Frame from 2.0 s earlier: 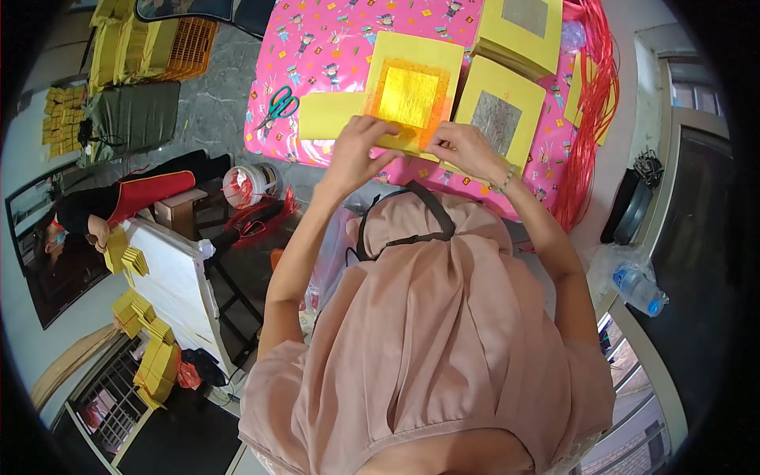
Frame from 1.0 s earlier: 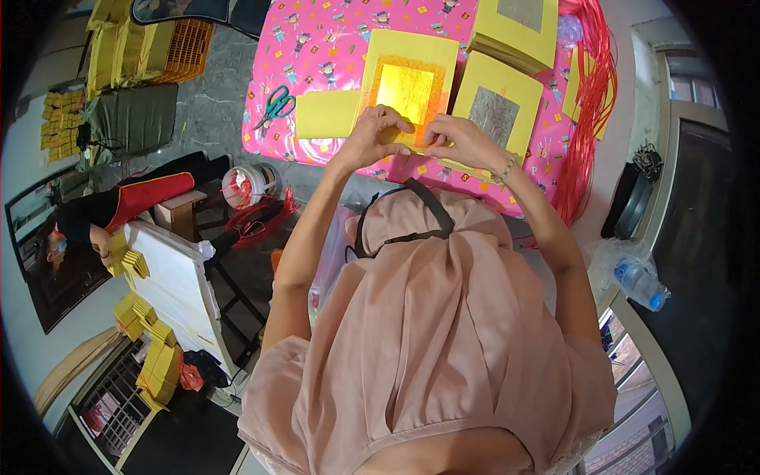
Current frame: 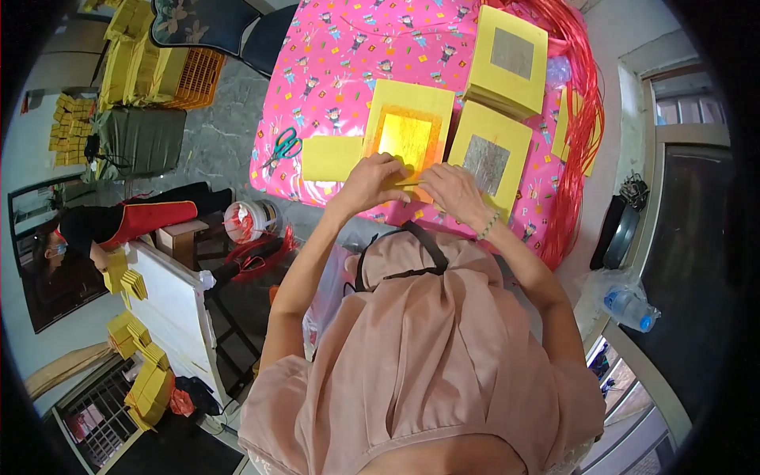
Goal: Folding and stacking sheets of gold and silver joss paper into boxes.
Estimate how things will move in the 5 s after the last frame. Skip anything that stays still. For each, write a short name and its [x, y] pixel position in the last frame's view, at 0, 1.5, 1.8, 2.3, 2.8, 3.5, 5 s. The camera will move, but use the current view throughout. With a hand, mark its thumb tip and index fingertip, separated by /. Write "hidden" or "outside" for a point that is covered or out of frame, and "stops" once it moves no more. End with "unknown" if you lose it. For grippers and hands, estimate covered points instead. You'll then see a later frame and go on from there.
yellow joss paper with gold foil: [406, 138] [405, 110] [403, 109] [410, 110] [411, 110] [410, 110] [335, 121]
left hand: [409, 196]/[403, 177] [428, 159]/[424, 124] [429, 160]/[425, 125] [429, 161]/[423, 124] [412, 164]/[411, 126] unknown
right hand: [423, 189]/[427, 180] [414, 100]/[415, 89] [419, 102]/[420, 91] [428, 141]/[430, 135] [422, 137]/[430, 133] [425, 140]/[431, 135] [421, 156]/[423, 139]

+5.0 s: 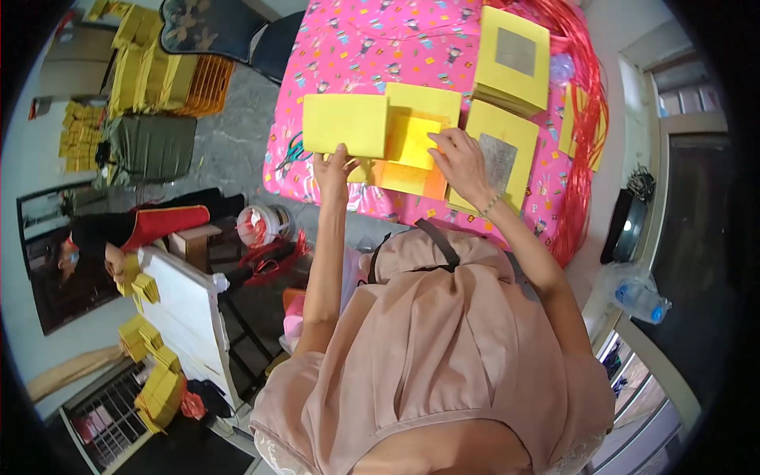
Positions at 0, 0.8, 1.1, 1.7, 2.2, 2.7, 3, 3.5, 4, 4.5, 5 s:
yellow joss paper with gold foil: [346, 125] [352, 160] [357, 157] [349, 160] [341, 159] stops
yellow joss paper with gold foil: [416, 140] [416, 140] [416, 140] [416, 140] [403, 146] [405, 147] [399, 140] [391, 108] [403, 96] [405, 93] [408, 82]
left hand: [342, 144]/[334, 137] [351, 174]/[341, 173] [355, 169]/[348, 170] [344, 173]/[320, 185] [391, 188]/[387, 170] [395, 192]/[393, 173] [399, 187]/[394, 169] [410, 164]/[397, 131] [436, 160]/[428, 123] unknown
right hand: [429, 156]/[431, 139] [441, 172]/[438, 157] [445, 177]/[443, 160] [436, 199]/[437, 181] [435, 183]/[439, 185] [432, 183]/[438, 185] [435, 178]/[442, 181] [450, 120]/[456, 122] [445, 94]/[454, 91] [419, 102]/[424, 93] [426, 109]/[430, 97]

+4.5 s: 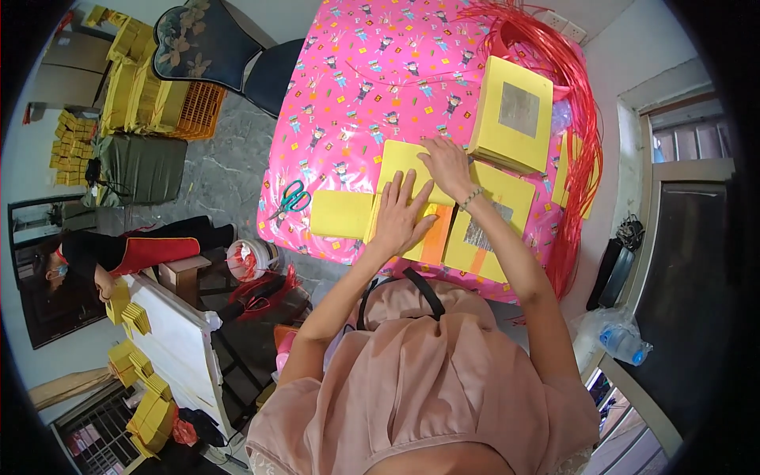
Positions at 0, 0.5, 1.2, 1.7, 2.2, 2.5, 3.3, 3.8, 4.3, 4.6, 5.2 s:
yellow joss paper with gold foil: [416, 170] [417, 171] [421, 170] [422, 171] [421, 169] [418, 167] [326, 207] [347, 207] [344, 209] [345, 208] [340, 214]
yellow joss paper with gold foil: [430, 235] [430, 235] [430, 235] [430, 235] [430, 235] [430, 235] [430, 235] [430, 235] [430, 235] [430, 235] [416, 224]
right hand: [420, 156]/[425, 146] [428, 167]/[432, 155] [429, 199]/[437, 198] [428, 195]/[438, 191] [433, 200]/[434, 184] [432, 195]/[432, 184] [441, 222]/[437, 208] [446, 225]/[441, 211] [444, 232]/[440, 217] [436, 262]/[432, 240] [435, 245]/[437, 242]

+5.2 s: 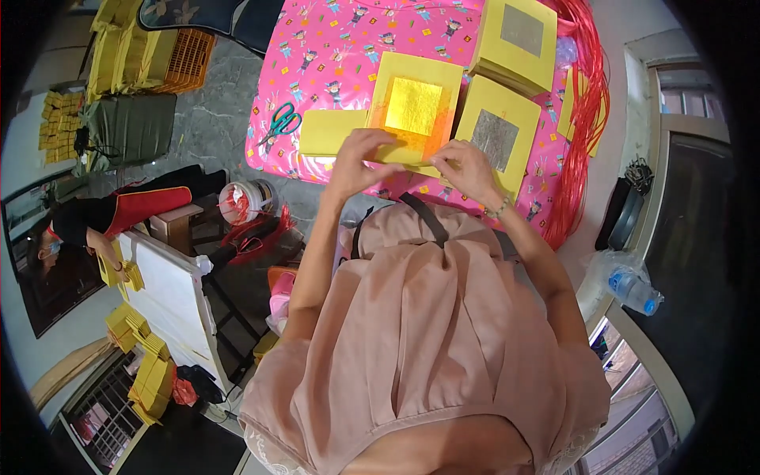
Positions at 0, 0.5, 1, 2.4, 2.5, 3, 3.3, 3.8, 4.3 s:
yellow joss paper with gold foil: [413, 108] [415, 109] [414, 105] [414, 74] [415, 73] [415, 67] [420, 61] [421, 64] [419, 71]
right hand: [434, 161]/[436, 160] [431, 157]/[435, 159] [432, 155]/[435, 157] [419, 72]/[423, 64] [419, 72]/[423, 63] [420, 74]/[423, 67] [431, 92]/[433, 82] [433, 114]/[437, 112] [434, 116]/[439, 112]

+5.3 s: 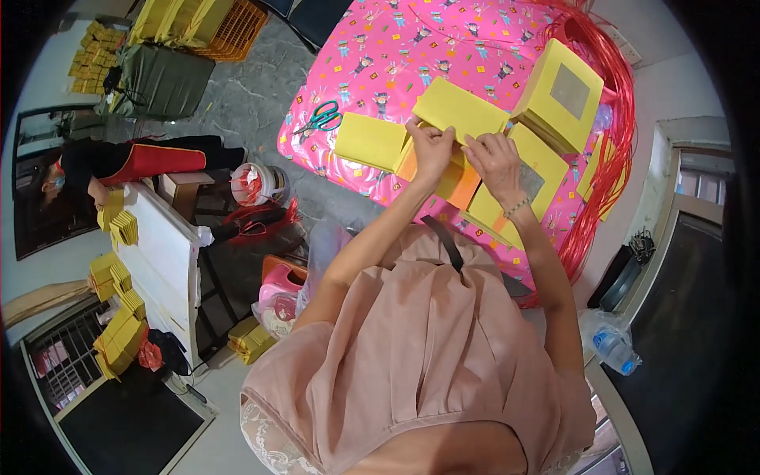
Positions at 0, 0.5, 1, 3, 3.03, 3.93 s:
yellow joss paper with gold foil: [460, 113] [363, 133] [376, 142] [370, 137] stops
yellow joss paper with gold foil: [451, 172] [451, 172] [451, 172] [462, 137] [462, 137] [471, 114]
left hand: [451, 127]/[421, 116] [358, 149]/[335, 148] [369, 157]/[344, 153] [432, 190]/[434, 174] [432, 190]/[434, 174] [468, 172]/[472, 129]
right hand: [468, 149]/[470, 138] [477, 175]/[475, 162] [477, 179]/[475, 166] [460, 186]/[462, 190] [460, 186]/[462, 189] [486, 106]/[494, 99]

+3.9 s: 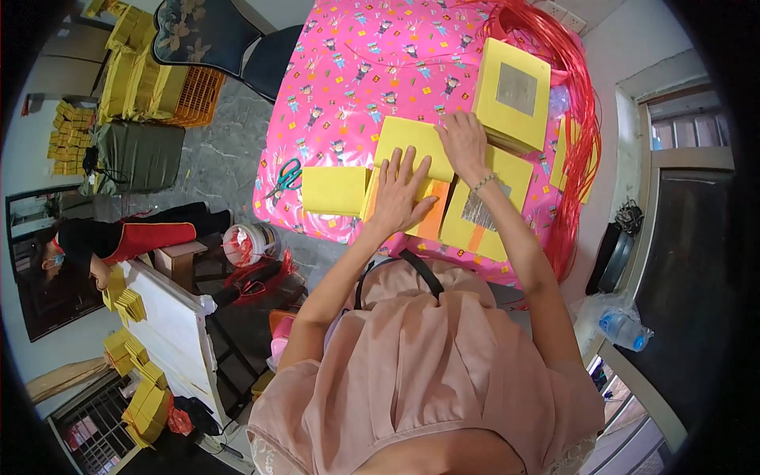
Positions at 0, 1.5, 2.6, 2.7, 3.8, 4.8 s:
yellow joss paper with gold foil: [418, 147] [421, 146] [411, 147] [408, 148] [339, 190] [337, 186]
yellow joss paper with gold foil: [427, 214] [427, 214] [427, 214] [427, 214] [427, 214] [413, 172]
left hand: [434, 199]/[427, 158] [435, 205]/[429, 160] [400, 163]/[373, 160] [397, 165]/[371, 161] [333, 204]/[315, 203] [336, 193]/[314, 182]
right hand: [436, 129]/[443, 119] [432, 174]/[437, 170] [419, 184]/[423, 175] [417, 187]/[419, 177] [427, 217]/[427, 203] [426, 221]/[434, 223]

